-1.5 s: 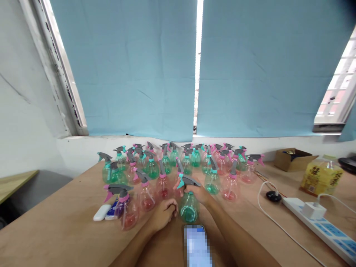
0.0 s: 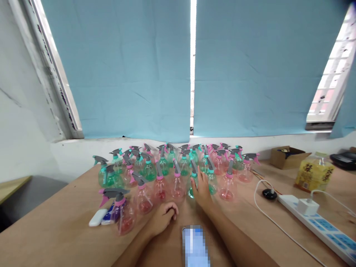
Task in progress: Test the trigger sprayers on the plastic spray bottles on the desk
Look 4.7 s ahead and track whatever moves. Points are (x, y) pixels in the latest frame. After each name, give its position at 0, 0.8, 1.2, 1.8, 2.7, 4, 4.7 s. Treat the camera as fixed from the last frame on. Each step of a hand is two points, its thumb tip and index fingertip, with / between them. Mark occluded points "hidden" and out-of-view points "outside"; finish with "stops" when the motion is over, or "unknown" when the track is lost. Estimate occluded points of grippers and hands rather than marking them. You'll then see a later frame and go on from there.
green spray bottle: (211, 180) (211, 180) (209, 182) (208, 194) (190, 204) stops
right hand: (193, 179)/(196, 167) (207, 175)/(212, 162) (208, 170)/(214, 160) (207, 176)/(206, 175) (185, 192)/(180, 189) stops

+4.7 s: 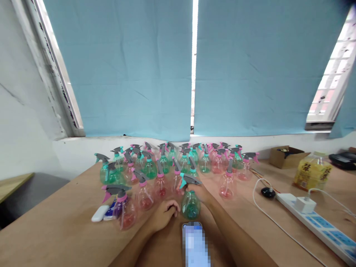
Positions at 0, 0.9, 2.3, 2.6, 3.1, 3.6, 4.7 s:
green spray bottle: (191, 201) (205, 191) (208, 179) stops
pink spray bottle: (227, 183) (227, 183) (227, 183) (227, 183) (228, 182) (221, 191) (195, 201)
right hand: (187, 189)/(181, 188) (206, 179)/(206, 174) (208, 183)/(204, 173) (211, 182)/(206, 173) (224, 174)/(241, 165) (218, 182)/(228, 166) (192, 188)/(189, 186)

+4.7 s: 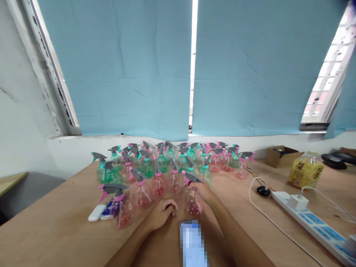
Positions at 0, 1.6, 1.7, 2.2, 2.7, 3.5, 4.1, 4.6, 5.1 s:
pink spray bottle: (193, 200) (193, 200) (193, 200) (193, 200) (215, 189) (222, 183) stops
pink spray bottle: (122, 208) (122, 208) (122, 208) (122, 208) (122, 208) (122, 208) (122, 208) (135, 212) (146, 215)
left hand: (173, 208)/(177, 213) (172, 209)/(176, 213) (172, 209)/(177, 213) (173, 208)/(176, 213) (173, 208)/(176, 213) (172, 209)/(177, 214) (167, 211)/(171, 208) unknown
right hand: (190, 187)/(186, 185) (189, 186)/(186, 186) (190, 187)/(187, 186) (188, 187)/(188, 186) (213, 176)/(211, 174) (221, 174)/(231, 165) (189, 191)/(184, 190) stops

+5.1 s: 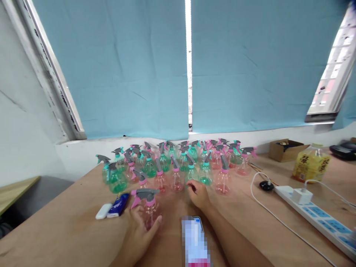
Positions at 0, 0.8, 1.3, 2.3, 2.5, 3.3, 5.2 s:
pink spray bottle: (149, 211) (190, 193) (191, 194) (192, 196) (192, 196) (192, 195) (135, 210)
left hand: (156, 217)/(144, 210) (195, 200)/(188, 186) (175, 188)/(172, 196) (179, 192)/(176, 199) stops
right hand: (190, 186)/(186, 186) (183, 178)/(183, 176) (185, 183)/(182, 183) (186, 185)/(184, 184) (185, 185)/(184, 186) (186, 184)/(185, 186) (129, 200)/(132, 198)

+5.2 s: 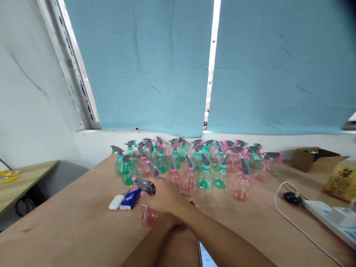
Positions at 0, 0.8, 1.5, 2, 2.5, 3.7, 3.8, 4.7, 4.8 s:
pink spray bottle: (156, 177) (155, 186) (186, 170) (206, 192) (209, 195) stops
right hand: (144, 195)/(147, 193) (154, 173)/(151, 181) (201, 147)/(213, 134) (202, 172)/(205, 166) (204, 185)/(195, 181) (203, 184)/(201, 184) (204, 184)/(201, 184) (205, 186)/(196, 183) (205, 186)/(196, 184)

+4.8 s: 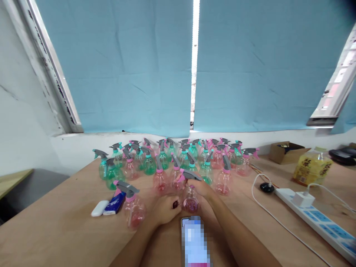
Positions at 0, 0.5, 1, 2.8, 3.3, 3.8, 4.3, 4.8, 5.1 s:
pink spray bottle: (191, 195) (191, 196) (189, 190) (145, 190) stops
pink spray bottle: (160, 179) (160, 179) (160, 179) hidden (162, 180) (164, 178) (178, 180) (187, 189) (188, 190)
right hand: (188, 185)/(180, 183) (187, 185)/(181, 184) (191, 174)/(188, 173) (140, 178)/(147, 182) (156, 162)/(160, 164) (163, 161)/(163, 165) (180, 156)/(179, 158) (184, 170)/(186, 171) (183, 177)/(180, 176)

